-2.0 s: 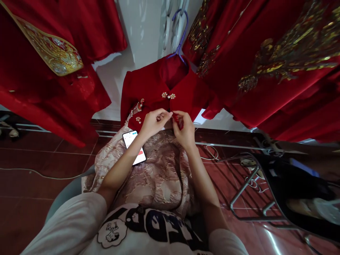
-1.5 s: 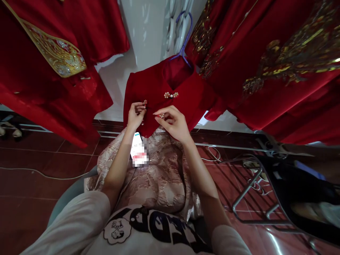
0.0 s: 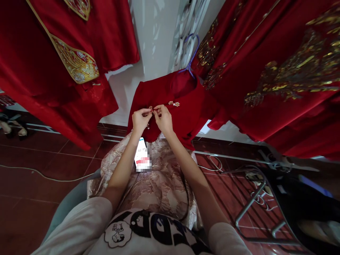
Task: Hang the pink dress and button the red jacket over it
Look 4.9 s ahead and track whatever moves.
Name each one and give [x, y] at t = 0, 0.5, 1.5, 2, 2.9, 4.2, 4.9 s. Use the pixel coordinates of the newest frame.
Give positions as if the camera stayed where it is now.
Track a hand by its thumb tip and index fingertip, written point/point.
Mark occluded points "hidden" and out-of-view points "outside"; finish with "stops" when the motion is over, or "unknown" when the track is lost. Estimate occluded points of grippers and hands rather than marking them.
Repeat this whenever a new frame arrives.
left hand: [151, 113]/[152, 110] [151, 121]/[151, 112] [151, 132]/[153, 130] [150, 131]/[151, 128] [147, 130]/[150, 130] [150, 133]/[150, 133] [151, 131]/[151, 130]
right hand: [155, 112]/[154, 110] [157, 119]/[154, 116] [159, 136]/[164, 136] [153, 129]/[156, 129] [153, 129]/[155, 130] [159, 146]/[156, 143] [159, 142]/[157, 132]

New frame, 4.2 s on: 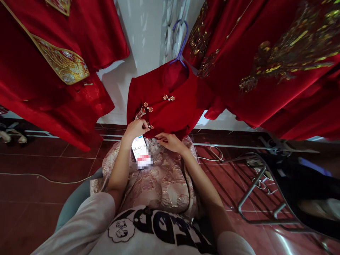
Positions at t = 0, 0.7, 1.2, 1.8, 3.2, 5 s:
left hand: [147, 130]/[147, 129] [148, 128]/[148, 127] [151, 126]/[151, 126] [151, 126]/[148, 125] [151, 108]/[153, 108] [168, 98]/[166, 97]
right hand: [157, 141]/[154, 139] [156, 138]/[154, 128] [155, 139]/[154, 127] [154, 140]/[152, 129] [166, 131]/[168, 126] [167, 76]/[170, 71]

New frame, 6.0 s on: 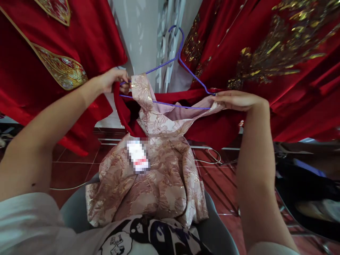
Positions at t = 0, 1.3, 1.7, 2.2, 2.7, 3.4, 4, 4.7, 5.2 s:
red jacket with pearl flower clasps: [173, 103] [126, 130] stops
pink brocade dress: [155, 163] [156, 170] [156, 166] [156, 167] [156, 166] [156, 166] [157, 162] stops
purple clothes hanger: [178, 57] [178, 57] [178, 57] [173, 65] [174, 64] [176, 63] stops
left hand: [132, 76]/[129, 87] [136, 116]/[137, 117] [157, 112]/[163, 113] [158, 119]/[165, 120] [159, 119]/[165, 121] unknown
right hand: [207, 99]/[208, 101] [198, 117]/[198, 117] [203, 95]/[200, 94] [215, 105]/[213, 104] [214, 88]/[210, 88] [200, 82]/[196, 81] [202, 79]/[200, 82] [201, 79]/[200, 84] [199, 82]/[196, 85]

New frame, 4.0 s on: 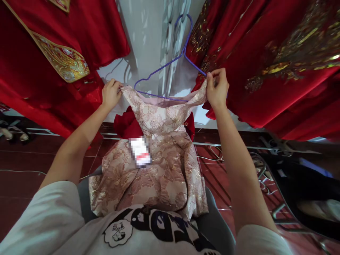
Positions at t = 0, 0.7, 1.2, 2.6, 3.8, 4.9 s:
red jacket with pearl flower clasps: [127, 125] [127, 125] [127, 125] [127, 101] [149, 100] [164, 105]
pink brocade dress: [158, 157] [158, 157] [158, 156] [159, 156] [158, 172] [158, 172]
left hand: [121, 90]/[123, 88] [124, 86]/[122, 86] [133, 81]/[129, 80] [127, 64]/[126, 66] [159, 66]/[157, 69] [169, 72]/[167, 71]
right hand: [209, 71]/[207, 75] [208, 70]/[206, 76] [206, 74]/[202, 78] [200, 77]/[198, 82] [190, 73]/[195, 78] [171, 97]/[173, 94]

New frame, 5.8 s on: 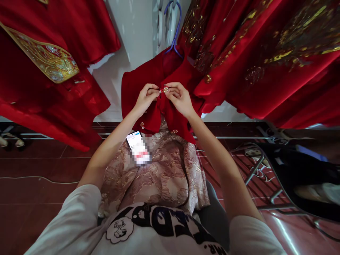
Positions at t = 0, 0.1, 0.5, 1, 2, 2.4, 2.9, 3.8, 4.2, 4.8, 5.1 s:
left hand: [160, 92]/[161, 90] [161, 93]/[161, 92] [160, 98]/[161, 97] [160, 99]/[162, 99] [171, 115]/[166, 121] [155, 107]/[153, 114] [142, 107]/[142, 104] [146, 108]/[147, 105] [149, 129]/[151, 124] [144, 125]/[149, 123] [147, 125]/[148, 126]
right hand: [160, 93]/[162, 87] [161, 92]/[163, 87] [161, 94]/[163, 88] [162, 95]/[165, 90] [173, 114]/[175, 105] [154, 115]/[160, 109] [152, 108]/[153, 103] [151, 106]/[150, 103] [166, 121]/[165, 120] [158, 131]/[160, 128] [157, 130]/[159, 131]

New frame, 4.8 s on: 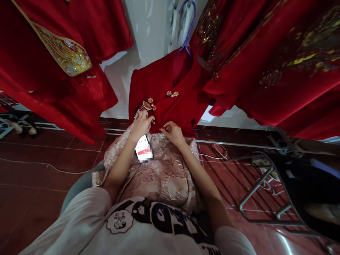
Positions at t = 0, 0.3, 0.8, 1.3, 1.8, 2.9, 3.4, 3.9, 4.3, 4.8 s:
left hand: [149, 123]/[154, 121] [152, 123]/[153, 124] [152, 123]/[151, 123] [152, 125]/[152, 125] [152, 123]/[152, 123] [151, 124]/[151, 121] [189, 146]/[189, 147] [177, 138]/[177, 139] [147, 125]/[150, 121] [152, 125]/[152, 126]
right hand: [162, 130]/[165, 127] [162, 129]/[164, 130] [154, 121]/[155, 120] [156, 123]/[157, 122] [157, 122]/[158, 121] [156, 122]/[155, 120] [155, 127]/[152, 126] unknown

